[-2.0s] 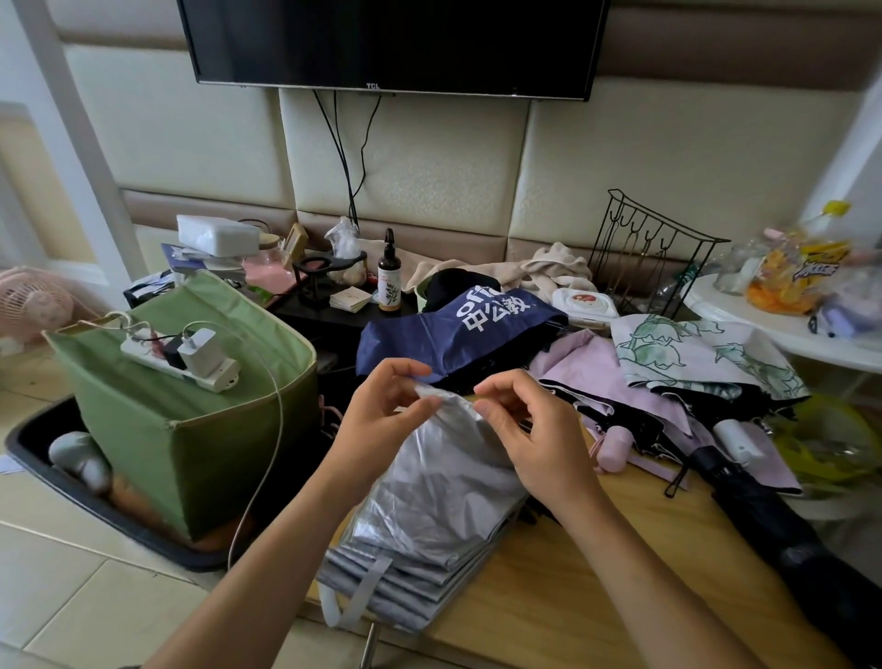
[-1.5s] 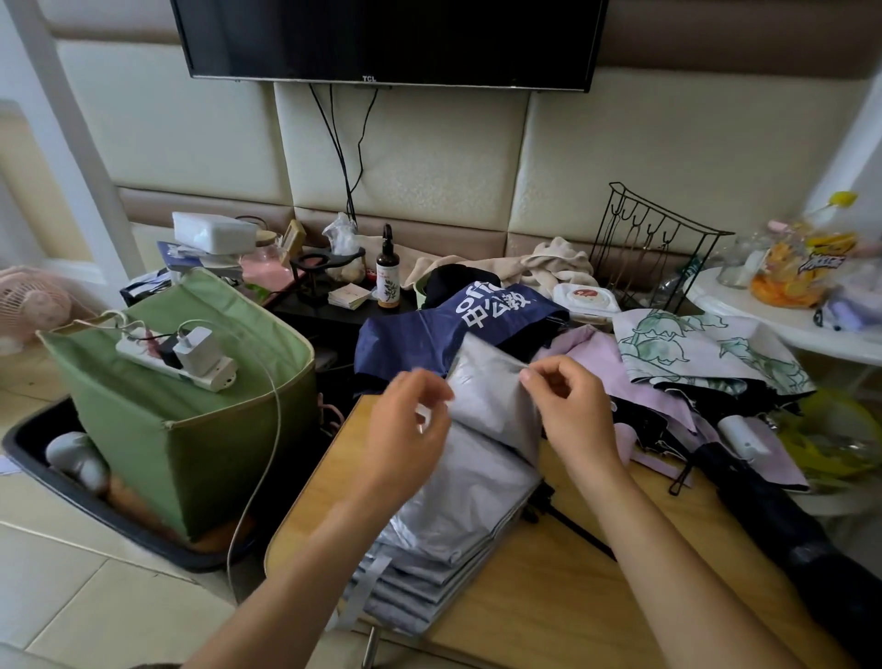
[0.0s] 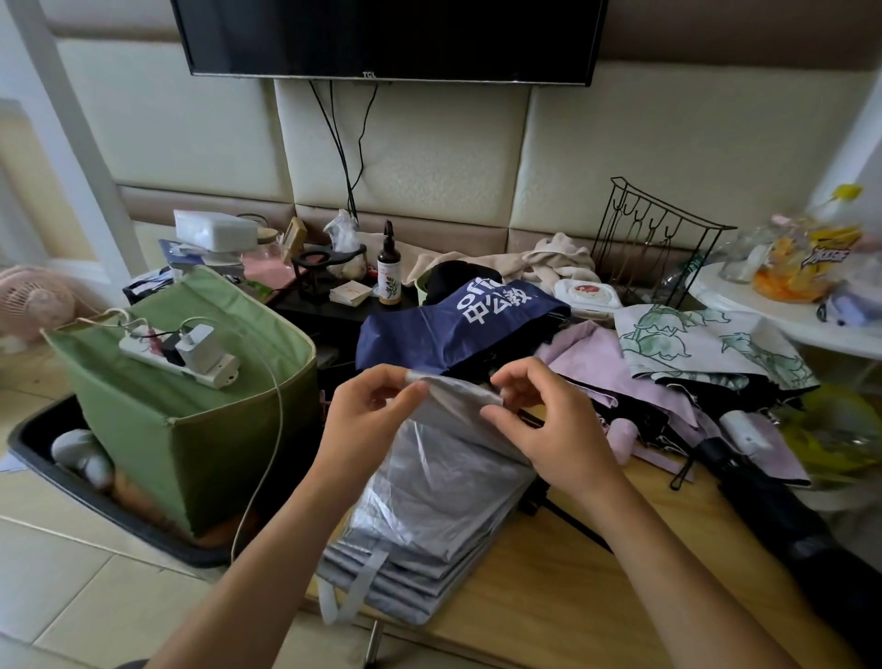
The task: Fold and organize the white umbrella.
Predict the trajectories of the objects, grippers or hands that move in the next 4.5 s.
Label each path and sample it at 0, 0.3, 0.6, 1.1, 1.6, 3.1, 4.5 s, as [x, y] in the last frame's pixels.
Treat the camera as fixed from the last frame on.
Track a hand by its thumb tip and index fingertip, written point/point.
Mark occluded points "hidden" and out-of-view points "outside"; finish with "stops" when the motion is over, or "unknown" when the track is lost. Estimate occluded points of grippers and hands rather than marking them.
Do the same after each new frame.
silver-white folding umbrella: [438, 483] [434, 485] [422, 490] [434, 472] [449, 460] [463, 453] [462, 461]
left hand: [429, 385]/[425, 389] [402, 392]/[403, 422] [416, 443]/[403, 437] [437, 477]/[444, 487] [450, 481]/[464, 466] [408, 403]/[409, 405] [475, 440]/[489, 390]
right hand: [485, 406]/[494, 387] [482, 418]/[491, 422] [460, 478]/[467, 473] [451, 507]/[448, 504] [476, 453]/[487, 431] [521, 357]/[498, 392] [483, 453]/[494, 434]

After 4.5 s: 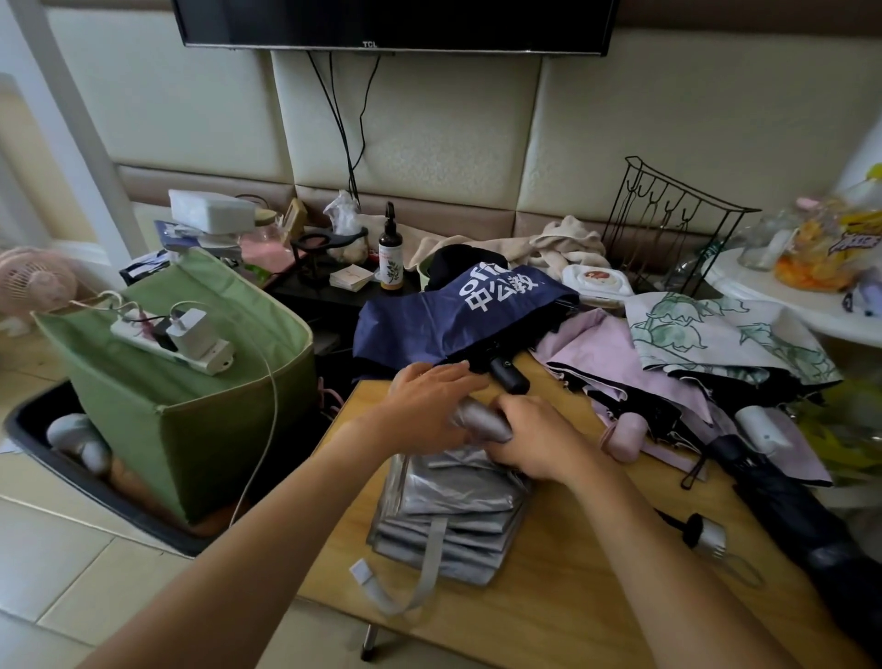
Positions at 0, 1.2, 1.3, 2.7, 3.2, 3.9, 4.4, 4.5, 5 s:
silver-white folding umbrella: [462, 455] [475, 463] [474, 463] [452, 472] [472, 476] [475, 468] [474, 473] [462, 464] [479, 470]
left hand: [475, 434]/[491, 381] [466, 442]/[454, 417] [455, 463]/[446, 433] [434, 485]/[420, 464] [458, 473]/[444, 436] [461, 475]/[445, 450] [460, 495]/[449, 452] [440, 504]/[438, 468] [457, 480]/[448, 452]
right hand: [483, 447]/[495, 428] [480, 483]/[522, 454] [471, 477]/[521, 441] [468, 483]/[441, 409] [476, 494]/[460, 425] [473, 501]/[487, 473] [473, 532]/[489, 481] [471, 504]/[482, 450] [493, 508]/[500, 493]

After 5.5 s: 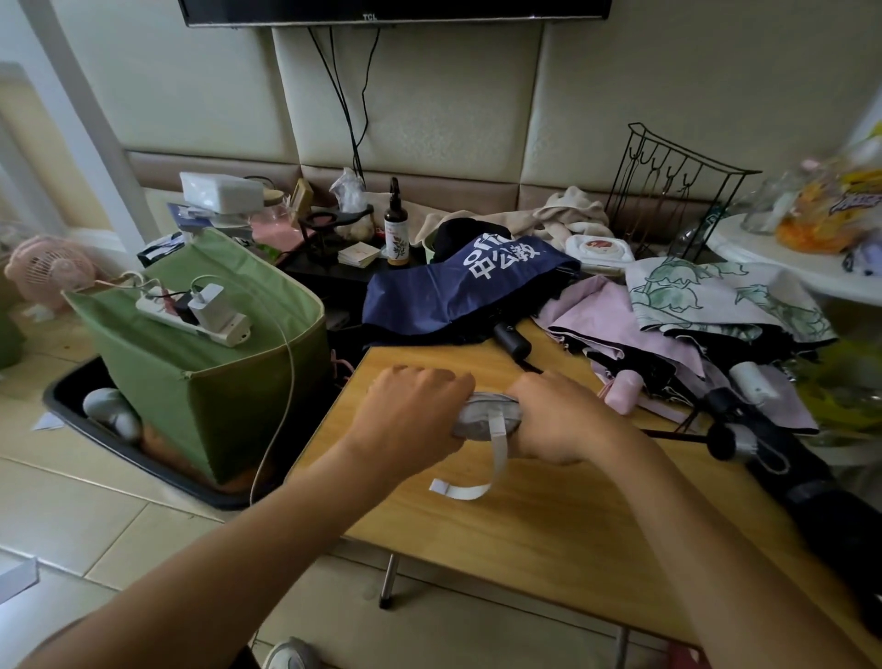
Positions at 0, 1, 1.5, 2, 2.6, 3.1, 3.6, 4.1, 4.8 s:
silver-white folding umbrella: [487, 417] [450, 362] [439, 349] [447, 356] [471, 373] [473, 373] [474, 375] [470, 362] [461, 374]
left hand: [467, 419]/[469, 392] [431, 401]/[417, 384] [424, 389]/[408, 372] [457, 401]/[445, 397] [488, 414]/[473, 420] [500, 413]/[474, 422] [496, 385]/[490, 388] [478, 355]/[500, 378] [465, 374]/[473, 408]
right hand: [497, 444]/[514, 433] [508, 345]/[500, 379] [456, 366]/[467, 397] [466, 366]/[473, 387] [470, 356]/[485, 385] [483, 348]/[463, 374] [480, 353]/[497, 388] [497, 353]/[490, 378] [483, 356]/[479, 389]

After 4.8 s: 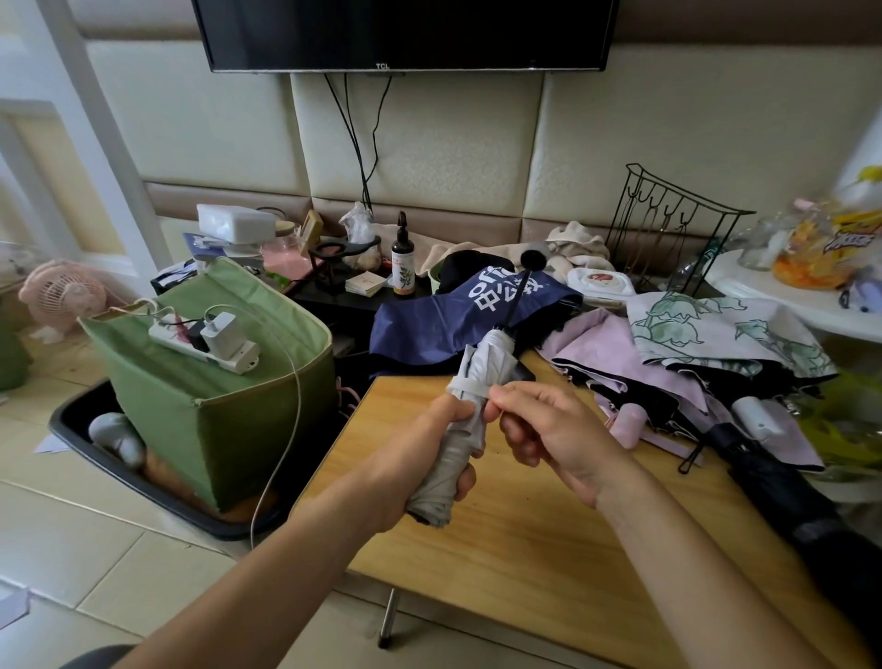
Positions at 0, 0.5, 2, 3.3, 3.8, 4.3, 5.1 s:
silver-white folding umbrella: [469, 407] [472, 412] [456, 419] [419, 442] [419, 461] [422, 472] [725, 491]
left hand: [473, 407]/[480, 441] [475, 411]/[483, 440] [473, 429]/[463, 406] [494, 431]/[486, 428] [496, 455]/[488, 458] [510, 458]/[502, 445] [637, 425]/[654, 455]
right hand: [490, 390]/[486, 422] [485, 397]/[492, 435] [471, 388]/[467, 399] [493, 384]/[494, 410] [499, 393]/[495, 427] [496, 400]/[505, 422] [642, 445]/[676, 426]

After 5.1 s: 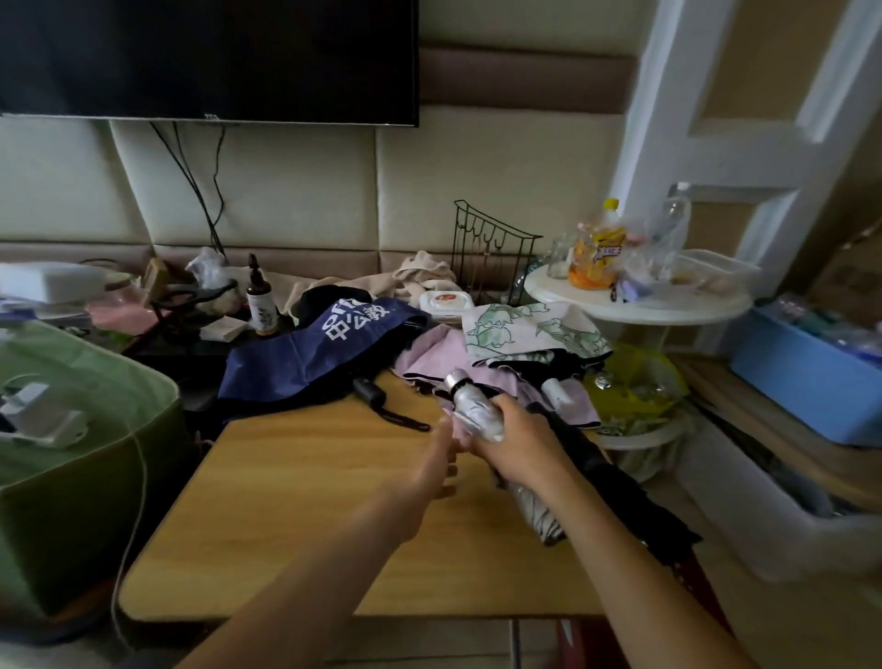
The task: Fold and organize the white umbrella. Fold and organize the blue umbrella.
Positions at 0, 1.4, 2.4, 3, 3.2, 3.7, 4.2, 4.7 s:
silver-white folding umbrella: [503, 452] [570, 491] stops
navy blue umbrella with white lettering: [324, 348] [324, 346] [318, 424] [326, 416] [324, 419] [321, 412] [327, 419] [329, 419]
left hand: [450, 417]/[472, 438] [324, 446]/[341, 438] [235, 457]/[218, 452] [260, 455]/[268, 461] [260, 450]/[279, 457] [289, 458]/[295, 433] [292, 482]/[291, 497] [291, 506]/[292, 525]
right hand: [457, 432]/[486, 411] [355, 403]/[366, 371] [414, 413]/[400, 395] [304, 497]/[302, 468] [314, 433]/[317, 435] [312, 414]/[323, 429] [310, 490]/[310, 480] [300, 536]/[308, 521]

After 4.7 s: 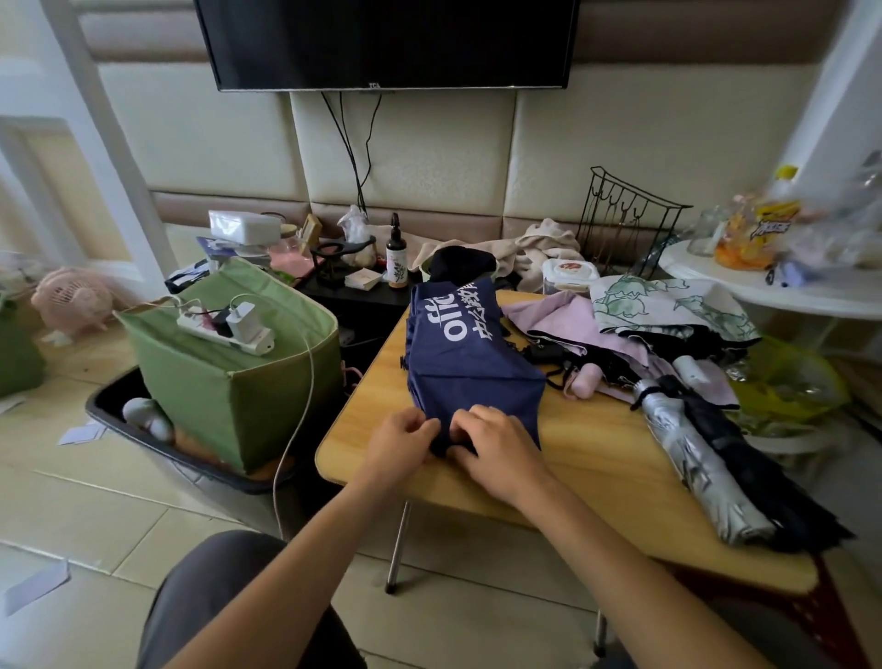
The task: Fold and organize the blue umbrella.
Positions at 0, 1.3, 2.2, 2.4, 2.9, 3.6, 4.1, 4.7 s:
left hand: [437, 422]/[436, 438] [429, 433]/[434, 424] [431, 441]/[429, 414] [445, 430]/[423, 419] [457, 442]/[447, 424] [449, 417]/[448, 410] [428, 409]/[427, 405] [437, 420]/[439, 396]
right hand: [445, 446]/[452, 435] [504, 446]/[496, 433] [533, 463]/[526, 443] [530, 475]/[524, 450] [465, 362]/[460, 355] [448, 437]/[443, 393] [449, 442]/[451, 406] [473, 384]/[482, 422]

